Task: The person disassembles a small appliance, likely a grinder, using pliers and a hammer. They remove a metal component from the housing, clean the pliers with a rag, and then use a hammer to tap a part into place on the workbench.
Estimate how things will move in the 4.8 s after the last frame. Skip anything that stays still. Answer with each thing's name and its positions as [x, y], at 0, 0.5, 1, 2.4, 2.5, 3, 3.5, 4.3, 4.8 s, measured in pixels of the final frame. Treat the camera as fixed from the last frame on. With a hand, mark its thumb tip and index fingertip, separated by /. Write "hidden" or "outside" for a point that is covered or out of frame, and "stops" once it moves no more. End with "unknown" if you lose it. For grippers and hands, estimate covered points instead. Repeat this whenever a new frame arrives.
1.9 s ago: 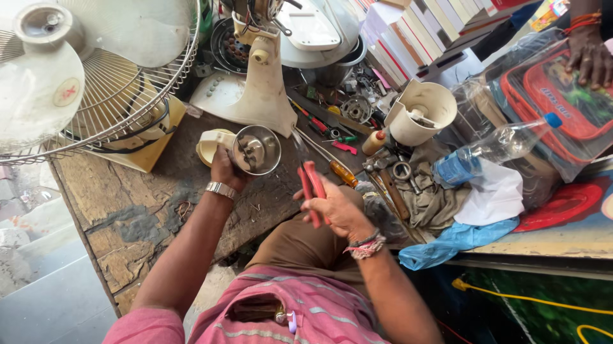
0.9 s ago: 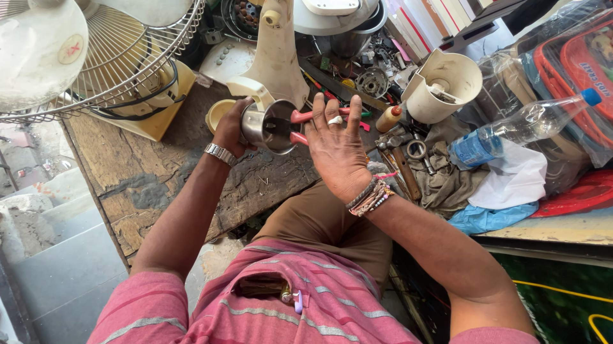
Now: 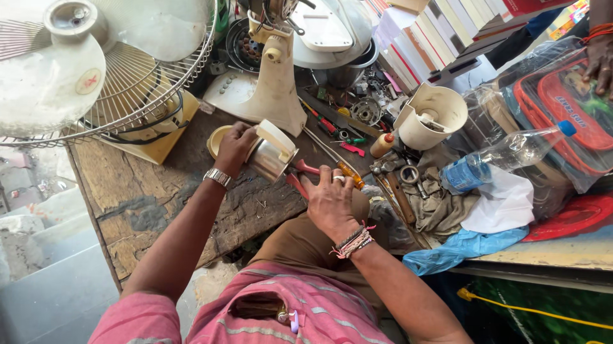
steel grinder jar with cream handle: [271, 155] [268, 159] [271, 159] [269, 165] [271, 164] [272, 166] [268, 165] [269, 167] [262, 160]
red-handled pliers: [301, 175] [295, 195] [296, 181] [296, 189] [296, 197] [297, 201] [295, 188] [293, 201] [300, 191]
right hand: [315, 192]/[303, 177] [297, 220]/[285, 204] [310, 205]/[299, 186] [310, 212]/[305, 197] [292, 218]/[284, 210] [295, 218]/[290, 204] [309, 209]/[301, 191] [294, 217]/[289, 206] [306, 213]/[304, 200]

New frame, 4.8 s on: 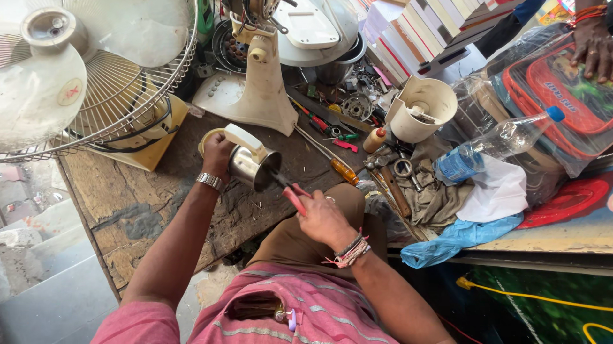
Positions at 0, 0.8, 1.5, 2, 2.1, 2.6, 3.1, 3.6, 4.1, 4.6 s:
steel grinder jar with cream handle: [254, 162] [272, 151] [253, 154] [275, 143] [271, 137] [260, 144] [245, 140] [258, 155] [241, 179] [253, 192]
red-handled pliers: [292, 192] [318, 169] [308, 187] [280, 214] [280, 214] [277, 215] [270, 210] [269, 215] [272, 216] [328, 161]
left hand: [235, 136]/[236, 136] [249, 125]/[239, 126] [222, 136]/[240, 137] [250, 126]/[269, 125] [242, 127]/[265, 126] [247, 120]/[221, 113] [213, 133]/[230, 128] [231, 132]/[254, 128] [229, 150]/[209, 138] [257, 186]/[246, 166]
right hand: [299, 214]/[297, 200] [329, 187]/[326, 169] [325, 209]/[320, 192] [297, 235]/[289, 212] [297, 234]/[289, 212] [294, 231]/[285, 214] [287, 227]/[276, 207] [278, 240]/[278, 220] [279, 236]/[278, 216] [330, 187]/[333, 169]

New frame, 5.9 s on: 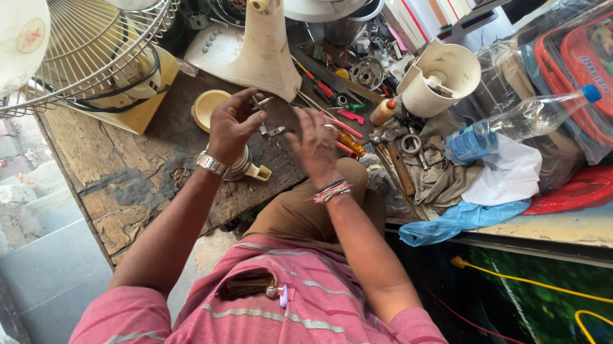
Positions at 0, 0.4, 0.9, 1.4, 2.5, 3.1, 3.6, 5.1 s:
red-handled pliers: [343, 137] [316, 119] [305, 130] [274, 145] [302, 144] [264, 142] [278, 152] [262, 134]
small metal shaft with coupler: [260, 103] [249, 111] [246, 114] [246, 116] [310, 93] [295, 113] [308, 115] [300, 100]
left hand: [264, 115]/[256, 90] [255, 122]/[248, 98] [255, 125]/[248, 101] [256, 128]/[248, 102] [274, 163]/[266, 169] [282, 181]/[270, 165] [286, 186]/[265, 164] [273, 174]/[257, 163]
right hand: [287, 135]/[298, 108] [328, 138]/[324, 115] [305, 140]/[304, 140] [276, 169]/[274, 166] [290, 161]/[288, 148] [297, 127]/[290, 112] [319, 101]/[307, 113] [372, 139]/[377, 132]

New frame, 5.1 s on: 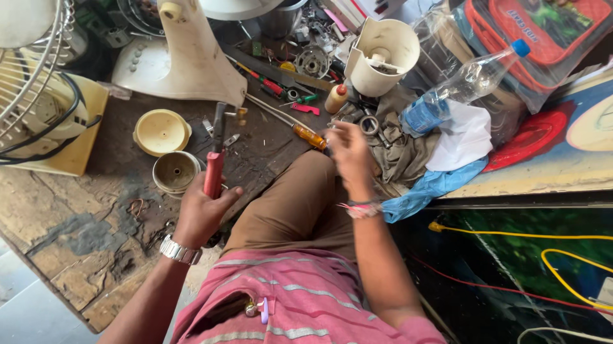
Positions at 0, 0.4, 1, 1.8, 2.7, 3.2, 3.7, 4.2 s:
red-handled pliers: [216, 156] [215, 157] [213, 161] [219, 158] [212, 155] [220, 154] [244, 160] [248, 167]
khaki rag: [402, 151] [398, 147] [432, 153] [505, 169] [288, 193] [282, 183] [247, 100] [274, 180]
right hand: [330, 134]/[334, 125] [405, 157]/[426, 142] [467, 148]/[472, 144] [601, 225]/[592, 214] [321, 200]/[314, 191] [285, 191]/[285, 178] [276, 109]/[269, 109] [291, 129]/[278, 130]

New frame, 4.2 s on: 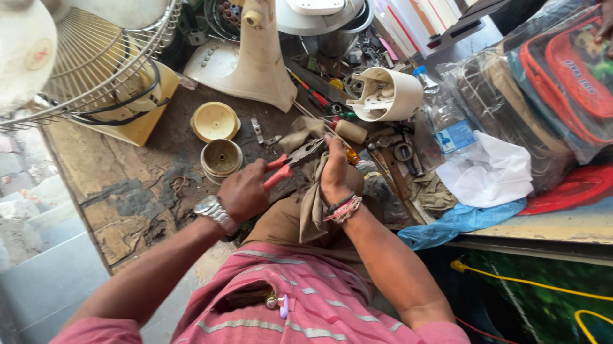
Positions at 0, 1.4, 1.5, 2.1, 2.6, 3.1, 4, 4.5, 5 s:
red-handled pliers: [287, 164] [296, 180] [296, 170] [299, 163] [305, 169] [301, 186] [327, 210] [265, 145] [275, 150]
small metal shaft with coupler: hidden hidden hidden hidden hidden hidden [366, 185] [295, 114] [309, 132]
khaki rag: [308, 182] [312, 217] [317, 196] [326, 145] [319, 144] [310, 212] [439, 184] [492, 178] [492, 178]
left hand: [275, 182]/[266, 172] [291, 193]/[272, 176] [288, 191]/[276, 173] [281, 192]/[277, 156] [288, 190]/[288, 160] [291, 195]/[282, 176] [306, 235]/[326, 215] [262, 179]/[241, 158] [257, 180]/[268, 157]
right hand: [333, 138]/[320, 136] [343, 156]/[324, 156] [347, 143]/[329, 143] [347, 135]/[347, 122] [360, 130]/[350, 122] [340, 159]/[318, 158] [473, 152]/[482, 146] [384, 155]/[403, 127] [301, 147]/[307, 115]

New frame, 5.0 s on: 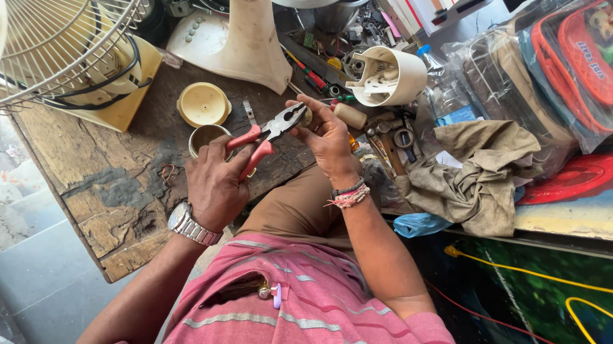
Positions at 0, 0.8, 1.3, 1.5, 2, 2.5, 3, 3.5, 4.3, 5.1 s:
red-handled pliers: [265, 135] [219, 121] [216, 126] [197, 128] [159, 130] [163, 137] [303, 160] [317, 122] stops
small metal shaft with coupler: [303, 116] [269, 102] [249, 94] stops
clear plastic water bottle with blue cap: [443, 90] [443, 90] [436, 78] [437, 81] [500, 106] [519, 111] [488, 114] stops
left hand: [247, 167]/[257, 143] [216, 161]/[217, 129] [216, 166]/[213, 137] [204, 166]/[198, 137] [181, 170]/[168, 145] [185, 172]/[167, 152] [307, 213]/[302, 186] [222, 200]/[207, 177] [221, 203]/[182, 173] [237, 216]/[203, 177]
right hand: [293, 132]/[300, 97] [320, 108]/[328, 97] [429, 101]/[456, 81] [426, 106]/[459, 80] [475, 105]/[534, 105] [493, 102]/[565, 109] [291, 168]/[296, 154] [319, 146]/[313, 121] [280, 229]/[275, 208] [328, 201]/[331, 195]

